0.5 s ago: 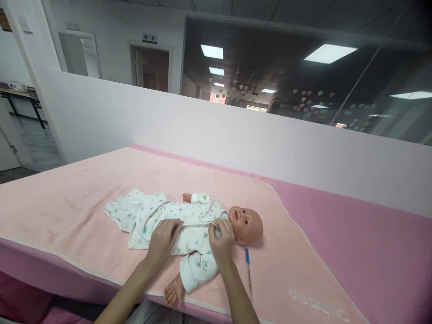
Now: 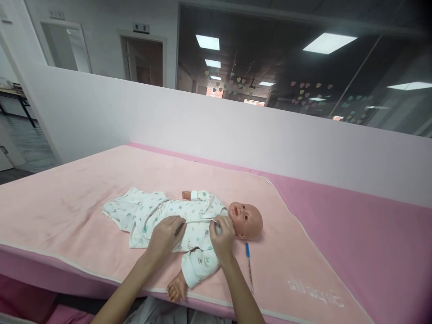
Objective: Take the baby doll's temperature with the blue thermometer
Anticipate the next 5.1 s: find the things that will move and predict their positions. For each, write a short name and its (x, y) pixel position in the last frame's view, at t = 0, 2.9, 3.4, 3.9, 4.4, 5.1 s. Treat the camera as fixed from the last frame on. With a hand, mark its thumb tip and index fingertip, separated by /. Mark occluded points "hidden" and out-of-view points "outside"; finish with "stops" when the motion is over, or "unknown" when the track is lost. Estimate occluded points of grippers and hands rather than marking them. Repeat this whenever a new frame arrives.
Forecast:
blue-tipped thermometer: (249, 265) hidden (255, 272) (222, 212) hidden hidden
white patterned baby shirt: (192, 230) (210, 282) (200, 234) (197, 231) (191, 226) (193, 228)
left hand: (184, 225)/(186, 225) (184, 304)/(201, 293) (220, 224)/(218, 217) (217, 191)/(214, 201) (208, 187)/(206, 198) (204, 203)/(201, 199)
right hand: (215, 222)/(212, 224) (257, 258)/(253, 250) (261, 282)/(258, 288) (230, 212)/(225, 220) (217, 209)/(210, 208) (222, 222)/(212, 222)

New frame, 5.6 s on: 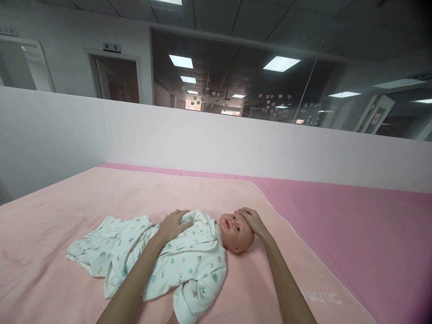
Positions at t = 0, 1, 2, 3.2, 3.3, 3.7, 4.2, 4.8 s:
white patterned baby shirt: (187, 252) (187, 252) (187, 252) (187, 252) (189, 252) (187, 249) (181, 255) (181, 260)
left hand: (192, 222)/(190, 212) (190, 219)/(191, 212) (190, 218)/(190, 212) (211, 242)/(213, 233) (212, 238)/(213, 235) (194, 211)/(198, 216) (197, 219)/(202, 221) (189, 251)/(193, 243)
right hand: (239, 209)/(238, 214) (245, 214)/(239, 206) (244, 215)/(237, 217) (244, 214)/(239, 215) (246, 213)/(242, 214) (205, 229)/(202, 232) (216, 227)/(212, 231) (223, 263)/(221, 258)

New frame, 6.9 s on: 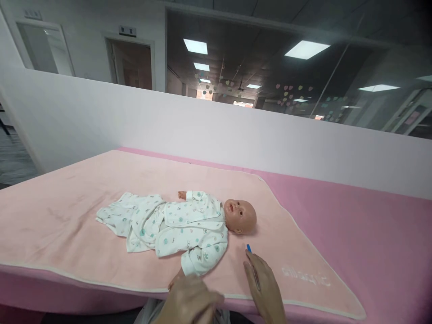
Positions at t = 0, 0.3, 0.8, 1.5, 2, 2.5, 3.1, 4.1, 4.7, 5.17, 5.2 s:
left hand: (216, 313)/(224, 309) (220, 204)/(224, 205) (218, 211)/(220, 212) (219, 211)/(222, 213) (218, 221)/(221, 214) (217, 213)/(221, 214) (216, 216)/(222, 205) (216, 222)/(218, 220) (214, 219)/(217, 219) (210, 216)/(215, 217) (209, 216)/(215, 217)
right hand: (246, 265)/(245, 252) (256, 264)/(240, 248) (231, 231)/(221, 224) (221, 219)/(219, 217) (222, 219)/(219, 215) (221, 219)/(217, 216) (221, 219)/(217, 216) (221, 219)/(217, 222) (222, 219)/(217, 219) (217, 222)/(214, 219) (217, 222)/(214, 219)

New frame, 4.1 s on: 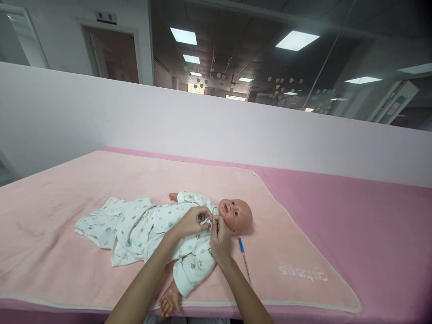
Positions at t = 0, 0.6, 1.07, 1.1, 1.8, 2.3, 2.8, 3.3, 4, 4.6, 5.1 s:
white patterned baby shirt: (184, 229) (183, 229) (183, 229) (184, 229) (180, 231) (180, 231) (180, 232) (179, 233) (172, 241) stops
left hand: (209, 225)/(212, 222) (207, 221)/(211, 221) (203, 218)/(209, 219) (202, 218)/(209, 219) (191, 227)/(195, 219) (189, 224)/(195, 222) (188, 220)/(190, 221) (187, 205)/(188, 213) (170, 232)/(175, 225) (167, 230)/(173, 228) (166, 229)/(172, 229)
right hand: (215, 221)/(211, 224) (216, 221)/(211, 221) (211, 224)/(207, 221) (211, 224)/(207, 222) (198, 221)/(193, 219) (199, 220)/(197, 221) (199, 217)/(196, 220) (194, 223)/(191, 216) (182, 225)/(183, 226) stops

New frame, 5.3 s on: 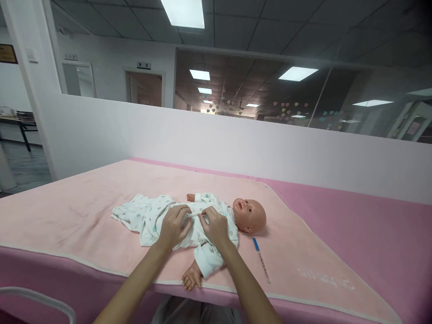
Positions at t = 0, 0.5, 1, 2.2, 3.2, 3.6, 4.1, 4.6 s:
blue-tipped thermometer: (261, 258) (261, 258) (261, 258) (261, 262) (235, 225) (304, 173) (239, 175) (245, 201)
left hand: (189, 218)/(193, 213) (192, 219)/(196, 219) (191, 221)/(193, 221) (188, 211)/(189, 212) (214, 208)/(215, 205) (188, 198)/(191, 194) (186, 219)/(188, 216) (185, 219)/(188, 217)
right hand: (202, 214)/(203, 216) (202, 214)/(202, 217) (202, 214)/(203, 216) (269, 272)/(272, 275) (229, 208)/(212, 216) (278, 159)/(262, 179) (240, 164)/(239, 169) (242, 167)/(241, 169)

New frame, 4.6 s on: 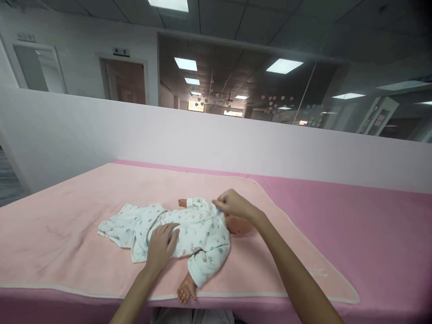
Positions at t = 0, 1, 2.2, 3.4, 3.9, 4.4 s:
blue-tipped thermometer: (235, 212) (246, 255) stops
left hand: (177, 233)/(180, 228) (213, 216)/(216, 214) (215, 217)/(217, 219) (214, 218)/(216, 219) (215, 216)/(216, 218) (204, 215)/(205, 220)
right hand: (231, 179)/(230, 179) (254, 262)/(241, 254) (219, 217)/(213, 208) (219, 219)/(217, 213) (219, 219)/(215, 216) (223, 220)/(219, 215)

